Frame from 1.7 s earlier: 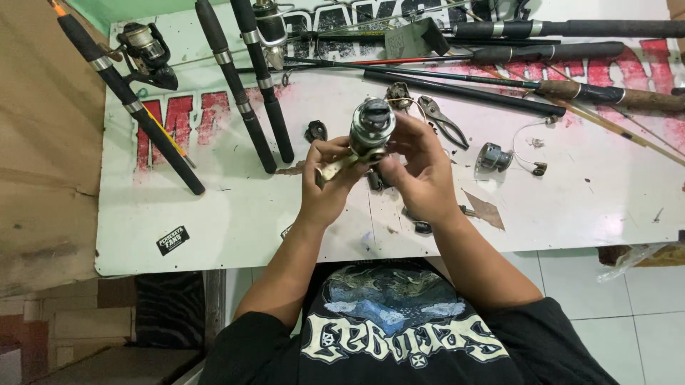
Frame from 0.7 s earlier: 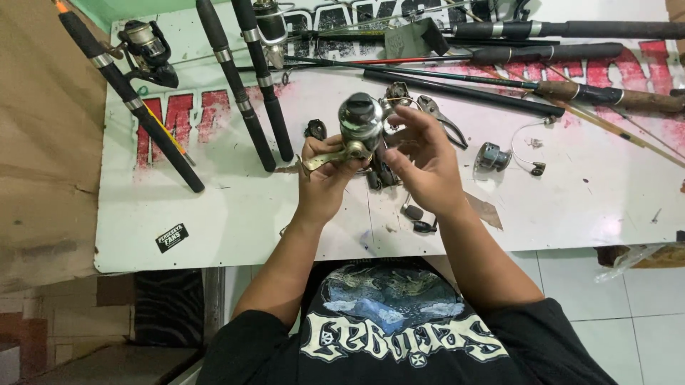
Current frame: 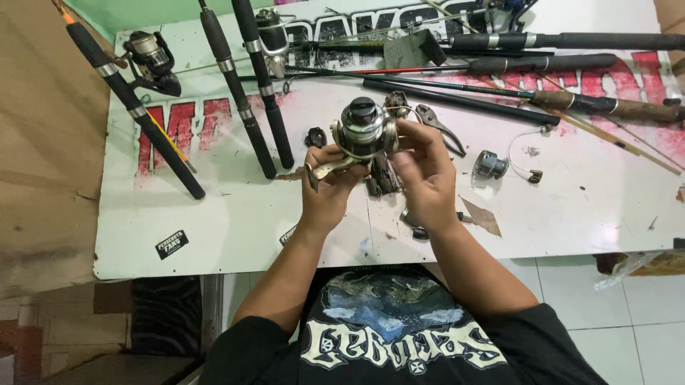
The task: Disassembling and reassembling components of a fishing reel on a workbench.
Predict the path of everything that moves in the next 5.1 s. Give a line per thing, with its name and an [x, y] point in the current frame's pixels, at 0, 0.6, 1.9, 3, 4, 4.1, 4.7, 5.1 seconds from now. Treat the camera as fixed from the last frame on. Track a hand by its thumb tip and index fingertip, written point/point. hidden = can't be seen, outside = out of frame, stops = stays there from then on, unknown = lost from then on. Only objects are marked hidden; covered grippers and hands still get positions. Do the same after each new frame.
silver and gold spinning reel: [363, 132] [349, 130] [403, 147] [436, 137] [425, 155] [424, 155] [414, 153] [405, 155]
blue fishing rod with black grip: [215, 35] [215, 35] [215, 35] [193, 83] [319, 108] [325, 108] [330, 106] [326, 111]
left hand: [358, 169]/[342, 156] [348, 165]/[332, 152] [356, 194]/[355, 187] [232, 139]/[251, 135] [325, 158]/[349, 146] [326, 160]/[351, 147] [337, 164]/[355, 154] [340, 173]/[343, 145]
right hand: [397, 155]/[400, 124] [394, 176]/[401, 193] [399, 161]/[394, 153] [404, 160]/[441, 121] [391, 176]/[438, 135] [388, 177]/[439, 132] [381, 174]/[425, 128] [378, 180]/[417, 134]

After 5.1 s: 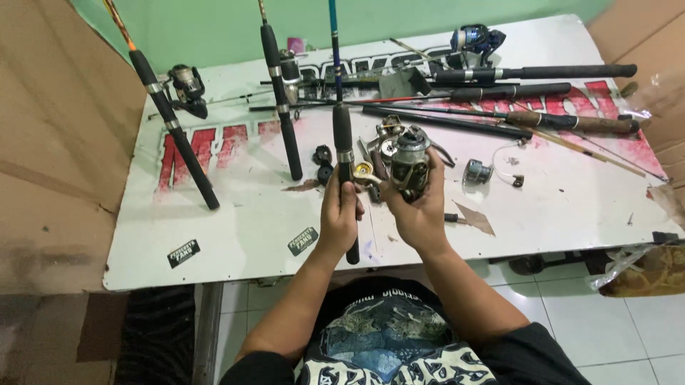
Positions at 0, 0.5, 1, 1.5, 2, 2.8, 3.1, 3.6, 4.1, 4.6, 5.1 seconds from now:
silver and gold spinning reel: [408, 164] [408, 167] [405, 171] [396, 175] [389, 181] [370, 188] [363, 192] [360, 191] [343, 203] [363, 201] [363, 204]
blue fishing rod with black grip: [341, 126] [341, 131] [343, 131] [343, 129] [339, 132] [327, 134] [323, 135] [323, 130] [320, 133] [332, 134] [330, 139]
right hand: [385, 186]/[417, 146] [384, 188]/[421, 148] [381, 191]/[418, 153] [374, 196]/[411, 155] [368, 199]/[401, 157] [364, 220]/[378, 170] [383, 227]/[378, 190] [379, 191]/[373, 181] [351, 195]/[349, 182] [350, 198]/[350, 179] [350, 208]/[349, 180]

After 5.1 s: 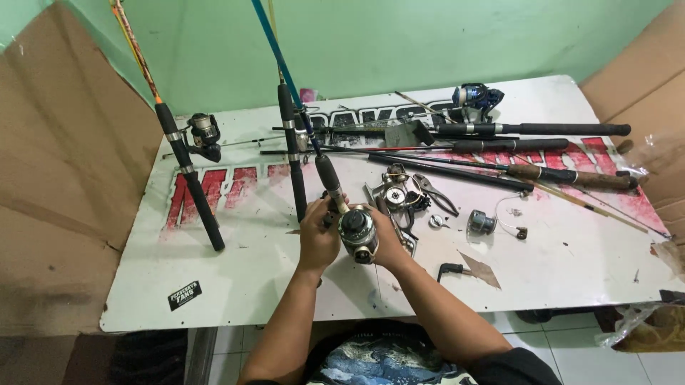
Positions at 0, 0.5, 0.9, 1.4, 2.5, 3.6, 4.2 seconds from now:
silver and gold spinning reel: [358, 234] [365, 227] [388, 165] [371, 156] [365, 158] [359, 160] [360, 179]
blue fishing rod with black grip: [326, 173] [325, 173] [306, 169] [301, 177] [296, 193] [288, 195] [289, 205]
left hand: [344, 211]/[343, 194] [343, 213]/[342, 197] [353, 204]/[346, 199] [320, 196]/[338, 182] [318, 210]/[337, 201] [311, 213]/[325, 202] [318, 217]/[324, 212]
right hand: [346, 238]/[345, 211] [345, 233]/[344, 218] [356, 224]/[348, 206] [363, 229]/[353, 221] [360, 239]/[362, 223] [358, 245]/[359, 228] [355, 254]/[352, 241]

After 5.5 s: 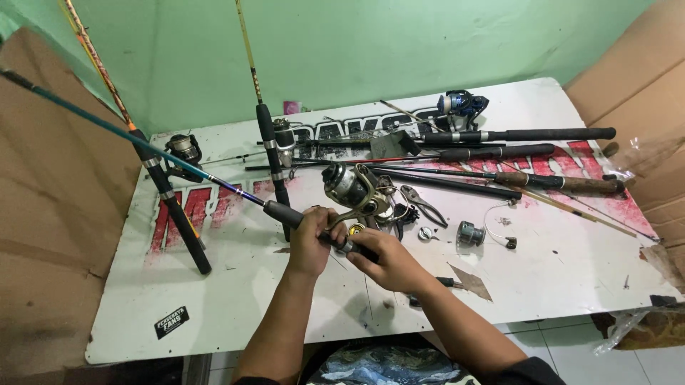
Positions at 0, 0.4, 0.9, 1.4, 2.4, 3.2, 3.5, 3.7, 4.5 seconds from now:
silver and gold spinning reel: [351, 190] [357, 196] [356, 198] [348, 193] [336, 152] [338, 159] [339, 160] [340, 161] [345, 184]
blue fishing rod with black grip: [284, 214] [284, 216] [285, 222] [279, 219] [266, 197] [266, 199] [267, 200] [267, 199] [276, 217]
left hand: [319, 209]/[316, 231] [318, 213]/[322, 230] [322, 219]/[330, 231] [316, 212]/[324, 227] [307, 188]/[304, 210] [308, 193]/[317, 209] [309, 194]/[318, 208] [308, 194]/[318, 209] [315, 209]/[328, 217]
right hand: [349, 259]/[348, 243] [346, 266]/[344, 249] [346, 264]/[348, 248] [345, 258]/[348, 243] [342, 236]/[346, 214] [341, 243]/[343, 210] [340, 243]/[345, 212] [346, 236]/[341, 218] [346, 249]/[344, 234]

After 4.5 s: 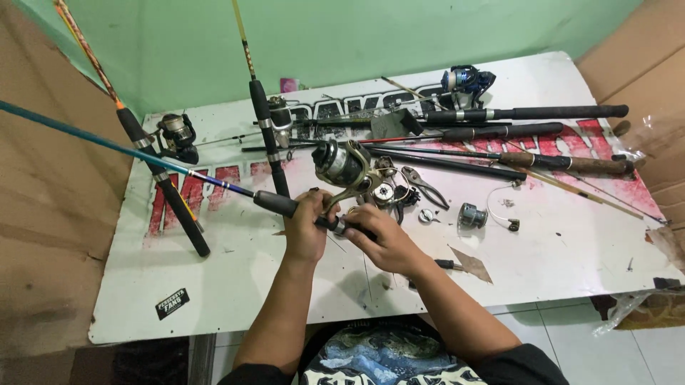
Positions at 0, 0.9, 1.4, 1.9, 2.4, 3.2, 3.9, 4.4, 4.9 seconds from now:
silver and gold spinning reel: [347, 169] [347, 174] [348, 174] [350, 174] [349, 175] [354, 160] [364, 160] [363, 177] [365, 182]
blue fishing rod with black grip: [275, 203] [281, 207] [282, 207] [284, 207] [285, 208] [283, 189] [288, 178] [289, 179] [302, 188]
left hand: [315, 196]/[329, 204] [318, 199]/[331, 210] [319, 200]/[331, 211] [320, 200]/[334, 209] [321, 200]/[334, 211] [318, 188]/[318, 206] [325, 181]/[325, 199] [316, 192]/[320, 195] [325, 191]/[324, 197]
right hand: [348, 236]/[346, 221] [343, 246]/[344, 218] [347, 238]/[343, 224] [342, 244]/[347, 224] [341, 246]/[350, 228] [342, 235]/[343, 220] [344, 231]/[337, 226] [354, 251]/[349, 218] [382, 191]/[383, 171]

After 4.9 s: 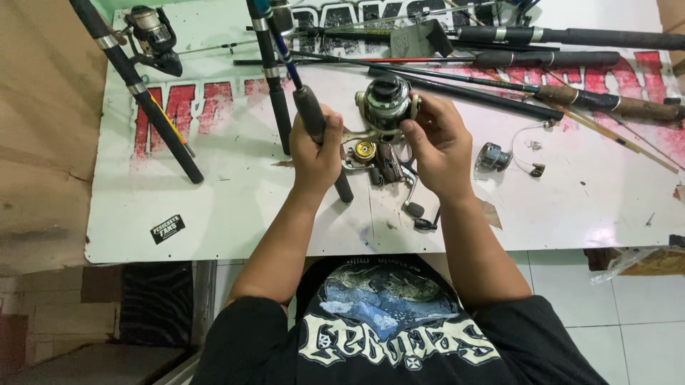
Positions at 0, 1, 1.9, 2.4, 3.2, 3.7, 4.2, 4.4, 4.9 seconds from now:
silver and gold spinning reel: [386, 109] [377, 99] [370, 97] [372, 99] [373, 102] [374, 98] [377, 103] [372, 98] [368, 98]
blue fishing rod with black grip: [308, 111] [298, 103] [294, 104] [292, 106] [295, 108] [296, 108] [297, 110] [293, 106] [284, 108]
left hand: [337, 117]/[334, 124] [318, 116]/[324, 118] [316, 114]/[320, 116] [312, 116]/[317, 119] [316, 120]/[320, 121] [317, 121]/[322, 125] [318, 123]/[323, 125] [314, 120]/[320, 123] [308, 118]/[312, 124]
right hand: [407, 123]/[412, 96] [367, 132]/[398, 83] [391, 123]/[401, 93] [394, 130]/[415, 116] [397, 116]/[403, 92] [387, 127]/[409, 100] [369, 139]/[406, 76] [394, 126]/[406, 107] [401, 146]/[404, 141]

